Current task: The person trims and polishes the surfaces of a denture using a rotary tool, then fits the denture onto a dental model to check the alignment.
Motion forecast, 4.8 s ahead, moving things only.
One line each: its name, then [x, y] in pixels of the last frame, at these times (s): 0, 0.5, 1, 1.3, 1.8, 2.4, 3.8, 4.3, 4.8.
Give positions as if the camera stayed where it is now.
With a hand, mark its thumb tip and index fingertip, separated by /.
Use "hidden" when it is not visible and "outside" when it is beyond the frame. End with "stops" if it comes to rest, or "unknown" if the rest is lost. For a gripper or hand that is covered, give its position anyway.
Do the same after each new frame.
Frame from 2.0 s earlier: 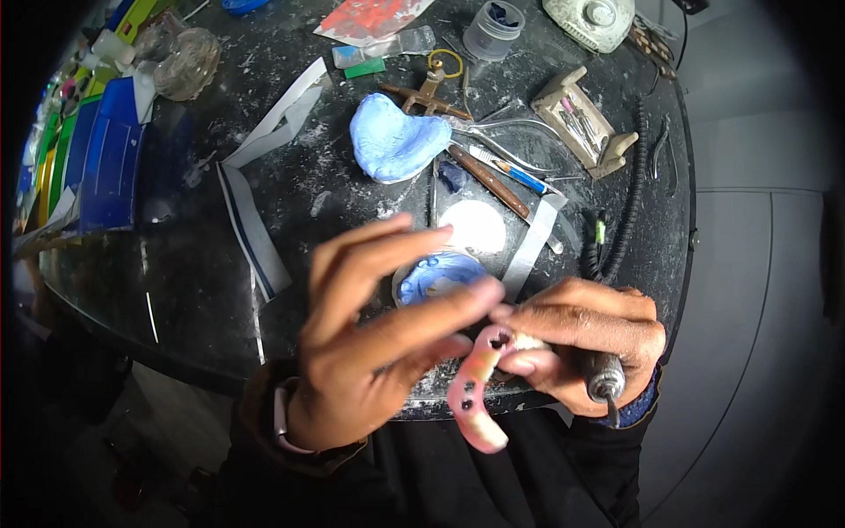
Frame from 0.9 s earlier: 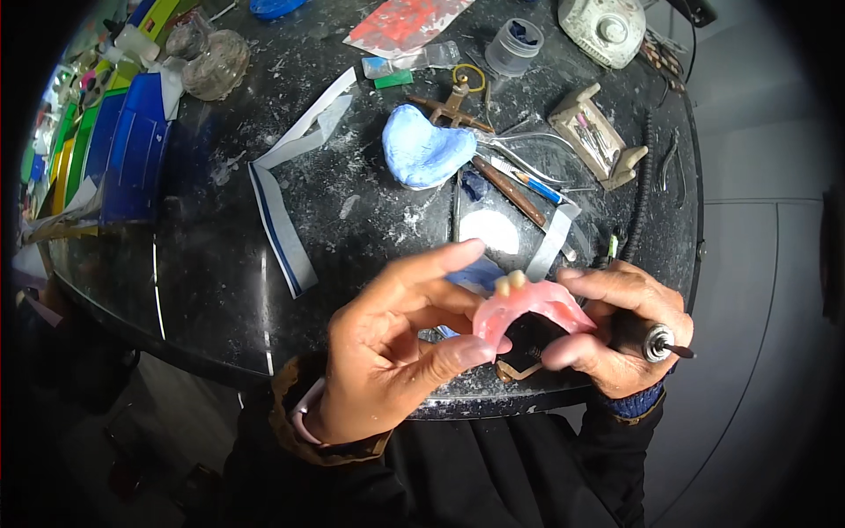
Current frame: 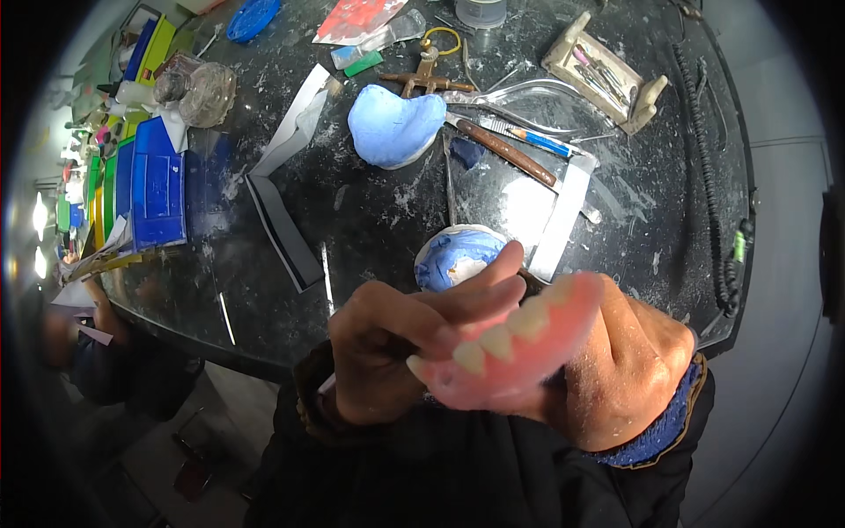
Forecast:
pink partial denture: [518, 350] [507, 360] [527, 366] [535, 366] [529, 375] [525, 371] [495, 300] [414, 229] [339, 236]
rotary handpiece: [577, 387] [554, 381] hidden hidden hidden hidden [725, 232] [654, 116] [572, 39]
left hand: [457, 377]/[444, 339] [440, 390]/[446, 341] [449, 400]/[453, 349] [447, 393]/[453, 346] [448, 406]/[460, 356] [457, 399]/[464, 372] [488, 369]/[450, 324] [412, 297]/[387, 255] [366, 303]/[324, 270]
right hand: [486, 365]/[558, 318] [489, 369]/[567, 314] [515, 360]/[576, 336] [523, 366]/[573, 324] [513, 369]/[570, 331] [505, 372]/[559, 326] [762, 224]/[741, 149] [584, 30]/[605, 21] [608, 137]/[591, 125]

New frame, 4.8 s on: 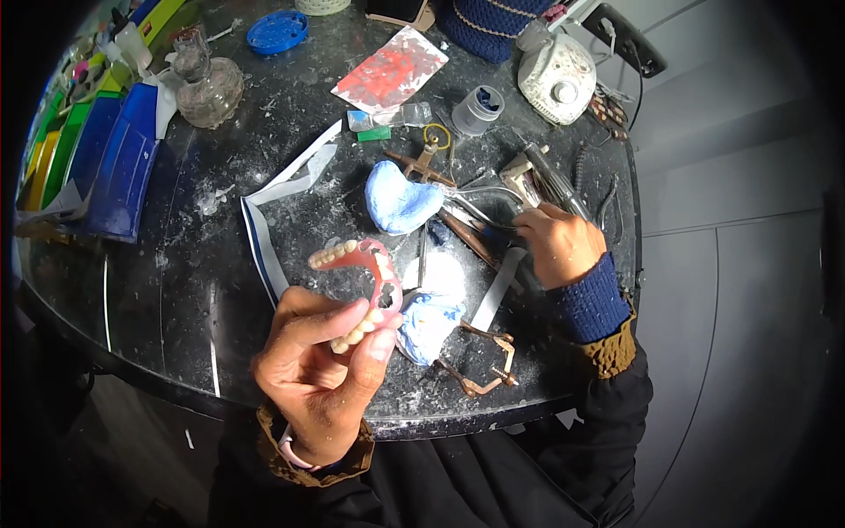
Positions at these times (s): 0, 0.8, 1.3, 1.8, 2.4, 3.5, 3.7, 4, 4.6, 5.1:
pink partial denture: [378, 280] [403, 297] [442, 306] [436, 312] [438, 313] [387, 349] [390, 331] [410, 321] [441, 323] [442, 321]
steel scalpel: hidden hidden hidden [485, 244] [629, 310] [514, 386] [493, 398] [489, 398] [496, 396] [487, 394]
short white paper strip: [499, 288] [504, 259] hidden hidden [541, 266] stops
left hand: [386, 334]/[369, 304] [400, 347]/[384, 321] [429, 368]/[408, 337] [434, 376]/[408, 349] [442, 376]/[416, 360] [429, 362]/[426, 382] [440, 378]/[406, 397] [439, 395]/[403, 395] [434, 391]/[401, 389] [424, 386]/[394, 389]
right hand: [535, 231]/[524, 221] [521, 230]/[520, 219] [501, 239]/[500, 233] [504, 251]/[510, 241] [634, 340]/[635, 306] [519, 394]/[509, 382] [502, 403]/[488, 390] [504, 404]/[484, 391] [499, 411]/[491, 389] [482, 411]/[479, 391]

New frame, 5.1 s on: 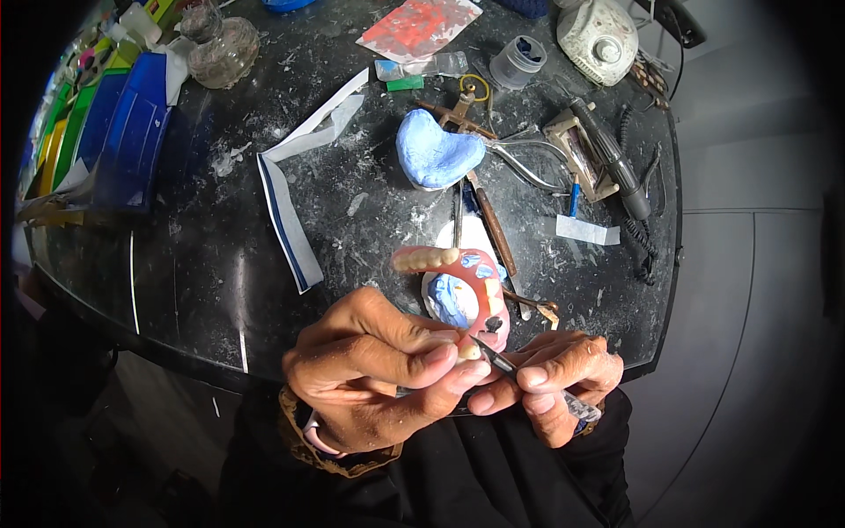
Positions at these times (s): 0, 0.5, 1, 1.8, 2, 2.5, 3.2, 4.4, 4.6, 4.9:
pink partial denture: [481, 290] [491, 289] [513, 296] [533, 333] [535, 335] [536, 324] [513, 316] [513, 346] [518, 369] [524, 384]
rotary handpiece: [613, 160] [613, 160] [613, 160] [613, 160] [613, 160] [613, 160] [613, 160] [613, 160] [613, 160] [612, 134]
steel scalpel: [533, 380] [600, 347] [633, 391] [573, 390] [628, 372] [598, 332] [503, 229] stops
left hand: [458, 366]/[422, 369] [465, 363]/[429, 360] [476, 374]/[454, 359] [459, 356]/[461, 337] [457, 355]/[461, 336] [484, 391]/[479, 379] [493, 386]/[500, 380] [485, 345]/[492, 316] [481, 354]/[488, 325] [491, 367]/[498, 338]
right hand: [522, 396]/[521, 375] [607, 381]/[611, 344] [605, 439]/[621, 381] [547, 372]/[543, 382] [568, 346]/[592, 386] [549, 346]/[564, 325] [544, 334]/[543, 269] [519, 356]/[531, 313] [606, 171]/[626, 130] [610, 150]/[623, 104]

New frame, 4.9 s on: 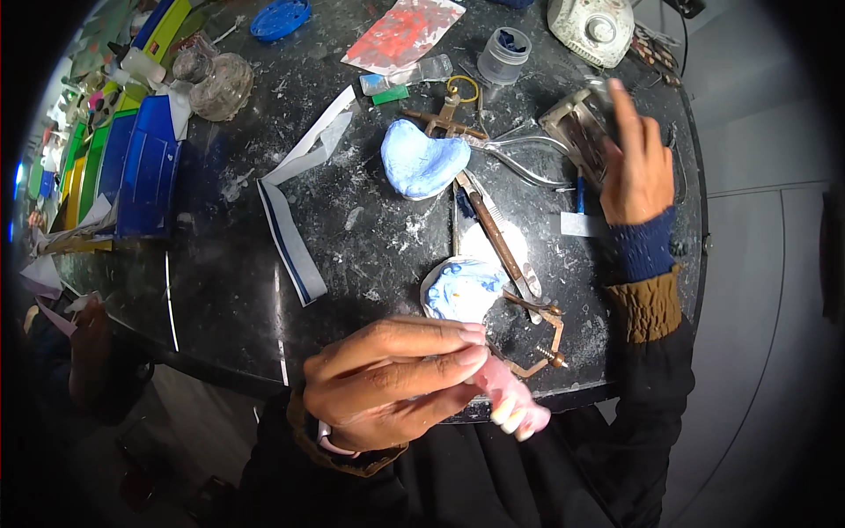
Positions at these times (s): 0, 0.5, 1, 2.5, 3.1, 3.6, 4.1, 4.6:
pink partial denture: [510, 396] [520, 417] [529, 420] [526, 428] [523, 427] [523, 428] [516, 423] [517, 417]
rotary handpiece: [607, 116] [567, 342] [557, 355] [559, 365] [563, 362] [561, 366] [557, 367] [546, 364]
left hand: [481, 377]/[476, 349] [493, 404]/[487, 376] [498, 407]/[495, 383] [518, 417]/[510, 382] [522, 415]/[517, 385] [519, 417]/[517, 385] [514, 414]/[510, 378] [502, 406]/[499, 380]
right hand: [615, 135]/[619, 82] [508, 397]/[565, 320] [501, 390]/[555, 328] [500, 376]/[555, 330] [522, 346]/[556, 330] [525, 347]/[555, 331] [528, 350]/[554, 332] [497, 370]/[557, 328]

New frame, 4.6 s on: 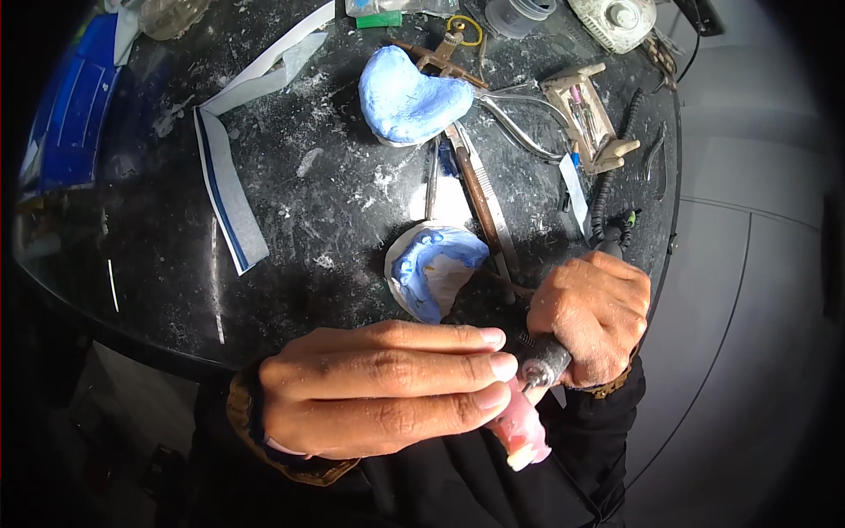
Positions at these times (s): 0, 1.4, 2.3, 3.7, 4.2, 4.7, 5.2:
pink partial denture: [520, 429] [505, 443] [512, 430] [514, 355] [508, 323] [495, 332] [522, 320]
rotary handpiece: [544, 364] [550, 364] [552, 375] [627, 308] [598, 366] [598, 352] [607, 345]
blue and white dental model on hinged metal frame: [436, 269] [436, 269] [436, 269] [436, 269] [436, 269] [436, 269] [450, 283]
left hand: [496, 412]/[505, 390] [478, 386]/[488, 385] [487, 391]/[495, 394] [468, 361]/[461, 363] [480, 345]/[477, 345] [394, 263]/[388, 194] [450, 294]/[441, 240]
right hand: [490, 371]/[550, 321] [473, 392]/[568, 334] [484, 391]/[556, 330] [527, 365]/[568, 283] [516, 336]/[534, 301] [537, 323]/[538, 287] [543, 301]/[558, 251]

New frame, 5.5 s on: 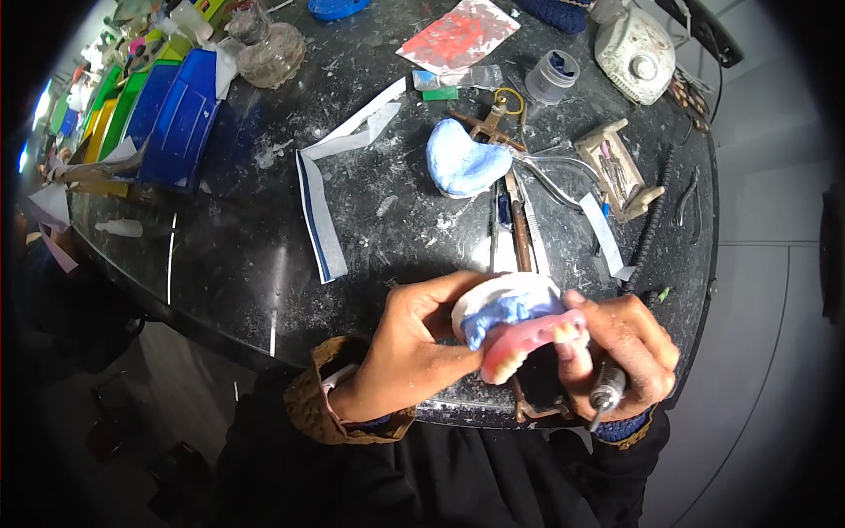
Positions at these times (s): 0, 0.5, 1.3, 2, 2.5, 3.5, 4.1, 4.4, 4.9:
pink partial denture: [528, 341] [596, 353] [552, 350] [507, 340] [526, 385] [505, 396] [499, 393] [501, 389] hidden
rotary handpiece: [609, 385] [632, 381] [598, 372] [575, 380] [602, 379] [601, 391] [596, 410] stops
blue and white dental model on hinged metal frame: [507, 309] [489, 316] [501, 326] [496, 314] [522, 355] [506, 362] [503, 359] [503, 356] hidden
left hand: [514, 348]/[511, 278] [504, 313]/[511, 259] [505, 367]/[516, 279] [516, 363]/[515, 272] [524, 406]/[541, 311] [499, 407]/[505, 321] [509, 425]/[515, 319] [509, 426]/[517, 316] [525, 416]/[529, 338]
right hand: [559, 330]/[575, 291] [592, 348]/[616, 286] [558, 318]/[575, 289] [522, 342]/[546, 286] [519, 435]/[553, 295] [521, 424]/[552, 304] [515, 404]/[541, 314] [517, 397]/[544, 310] [516, 444]/[547, 320]

